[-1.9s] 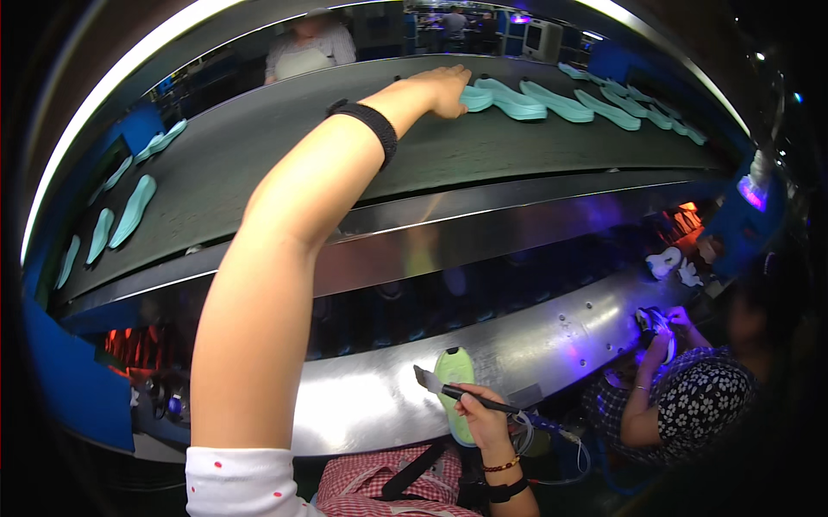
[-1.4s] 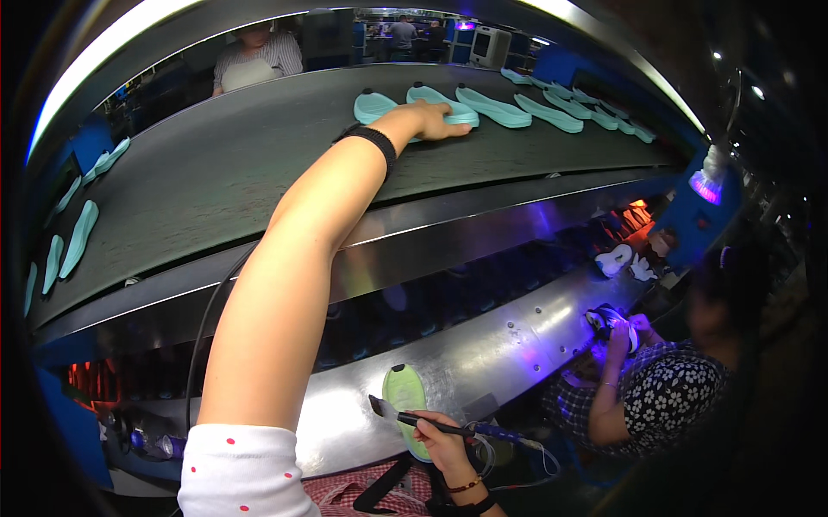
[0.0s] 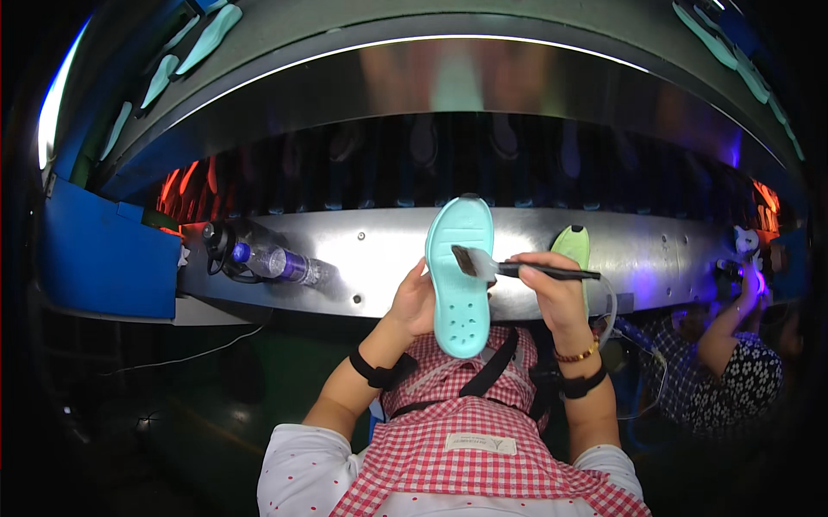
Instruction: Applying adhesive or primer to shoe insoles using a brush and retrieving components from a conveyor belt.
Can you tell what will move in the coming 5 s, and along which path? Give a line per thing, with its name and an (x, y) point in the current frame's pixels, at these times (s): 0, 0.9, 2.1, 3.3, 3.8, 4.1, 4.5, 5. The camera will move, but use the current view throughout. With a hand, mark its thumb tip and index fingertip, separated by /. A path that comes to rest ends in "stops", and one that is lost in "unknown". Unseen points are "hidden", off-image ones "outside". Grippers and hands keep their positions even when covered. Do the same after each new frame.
black-handled glue brush with tube: (517, 269) (503, 271) (504, 291) (528, 335) (518, 314) (485, 333) (492, 355) (496, 306)
turquoise shoe sole: (461, 275) (456, 285) (425, 217) (460, 290) (406, 281) (424, 278) (413, 268) (402, 232)
left hand: (421, 255)/(472, 253) (396, 242)/(455, 226) (368, 241)/(429, 209) (405, 267)/(444, 275) (361, 229)/(444, 229) (362, 243)/(443, 232) (343, 244)/(423, 212) (345, 238)/(416, 203)
right hand: (525, 275)/(521, 258) (493, 289)/(491, 270) (513, 299)/(505, 283) (528, 345)/(519, 334) (518, 328)/(512, 305) (479, 335)/(475, 320) (484, 352)/(474, 332) (505, 316)/(497, 297)

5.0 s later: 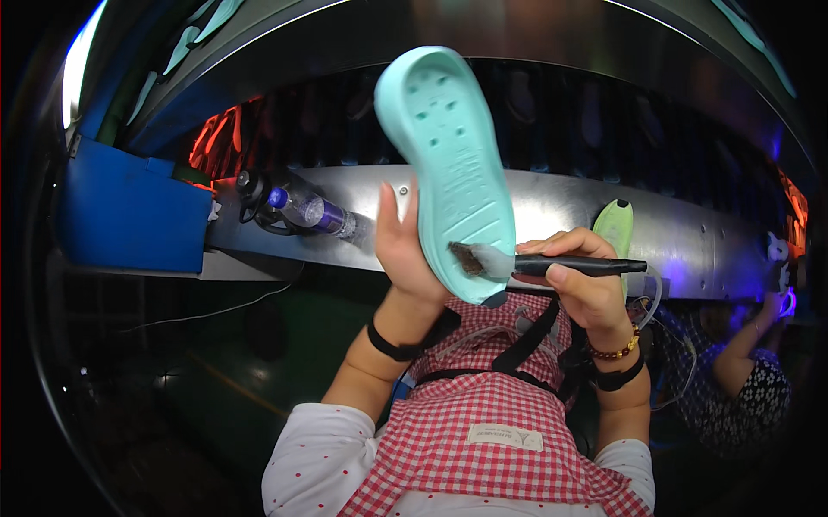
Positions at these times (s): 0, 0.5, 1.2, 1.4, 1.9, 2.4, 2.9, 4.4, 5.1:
black-handled glue brush with tube: (543, 265) (546, 294) (566, 327) (566, 328) (559, 263) (615, 263) (606, 243) (526, 288) (554, 309)
turquoise shoe sole: (449, 177) (476, 163) (530, 248) (521, 265) (523, 231) (443, 143) outside stops
turquoise shoe sole: hidden hidden hidden hidden hidden outside outside (478, 234) (470, 225)
left hand: (387, 181)/(464, 149) (413, 185)/(476, 153) (502, 210)/(535, 218) (507, 235)/(529, 247) (485, 205)/(524, 219) (368, 148)/(442, 136) outside (433, 211)/(493, 206) (401, 195)/(493, 183)
right hand: (552, 277)/(546, 256) (533, 306)/(527, 283) (554, 336)/(541, 323) (568, 334)/(549, 325) (567, 275)/(557, 253) (609, 276)/(601, 251) (614, 249)/(608, 229) (519, 286)/(517, 272) (541, 324)/(533, 304)

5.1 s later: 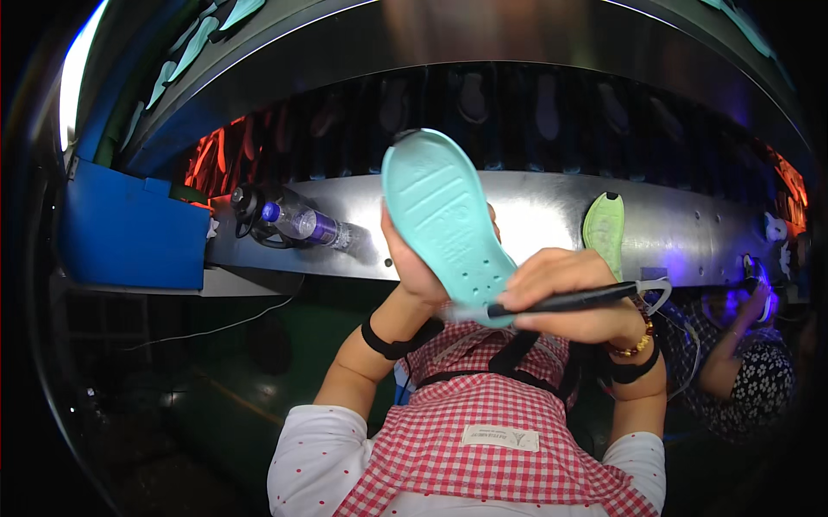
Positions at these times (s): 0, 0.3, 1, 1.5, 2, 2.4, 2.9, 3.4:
black-handled glue brush with tube: (537, 304) (548, 301) (543, 284) (564, 300) (575, 264) (552, 255) (543, 248) (556, 274)
turquoise shoe sole: (448, 225) (414, 201) (497, 170) (534, 250) (498, 240) (476, 244) (466, 231) (425, 194)
left hand: (384, 201)/(472, 183) (333, 195)/(425, 154) (435, 197)/(486, 185) (503, 233)/(527, 228) (440, 212)/(476, 219) (419, 193)/(495, 194) (396, 192)/(478, 171) (334, 176)/(435, 139)
right hand: (526, 319)/(515, 299) (539, 316)/(527, 295) (539, 298)/(530, 277) (557, 322)/(545, 308) (571, 282)/(564, 262) (543, 263)/(539, 243) (525, 257)/(521, 234) (550, 295)/(542, 274)

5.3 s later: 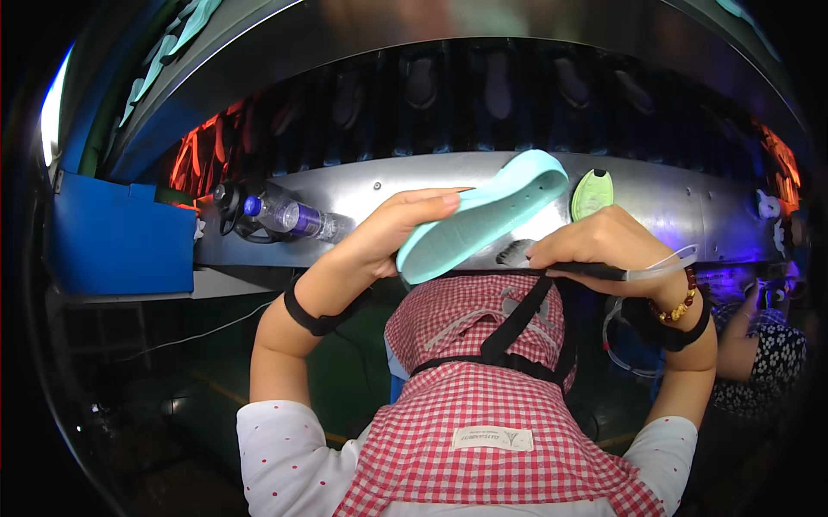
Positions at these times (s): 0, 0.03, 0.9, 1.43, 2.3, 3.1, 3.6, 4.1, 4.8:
black-handled glue brush with tube: (569, 265) (570, 262) (609, 207) (641, 229) (629, 227) (629, 219) (634, 227) (553, 185) (556, 271)
turquoise shoe sole: (483, 217) (481, 213) outside outside stops
turquoise shoe sole: hidden hidden outside outside outside outside (464, 254) (508, 231) (496, 222)
left hand: (455, 198)/(479, 198) (453, 195)/(479, 196) (181, 30)/outside (630, 491)/(614, 463) (772, 302)/(778, 272) outside (421, 212)/(502, 216) (448, 200)/(520, 188) (427, 183)/(513, 168)
right hand: (565, 275)/(548, 262) (562, 274)/(546, 258) (620, 211)/(611, 196) (651, 233)/(646, 220) (619, 214)/(610, 201) (626, 227)/(629, 212) (640, 242)/(638, 213) (541, 191)/(539, 177) (545, 285)/(537, 265)

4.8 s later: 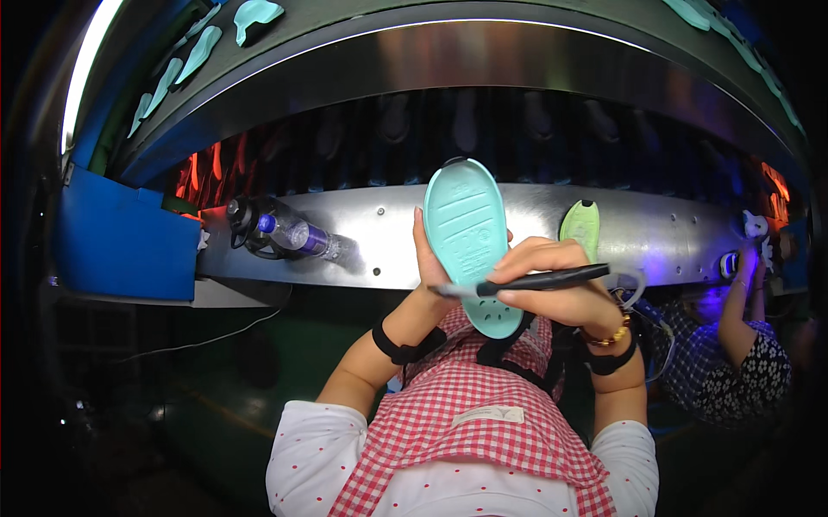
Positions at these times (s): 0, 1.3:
black-handled glue brush with tube: (517, 283) (546, 272)
turquoise shoe sole: (471, 246) (492, 188)
left hand: (412, 210)/(484, 198) (428, 206)/(477, 199)
right hand: (508, 295)/(500, 278) (537, 289)/(527, 267)

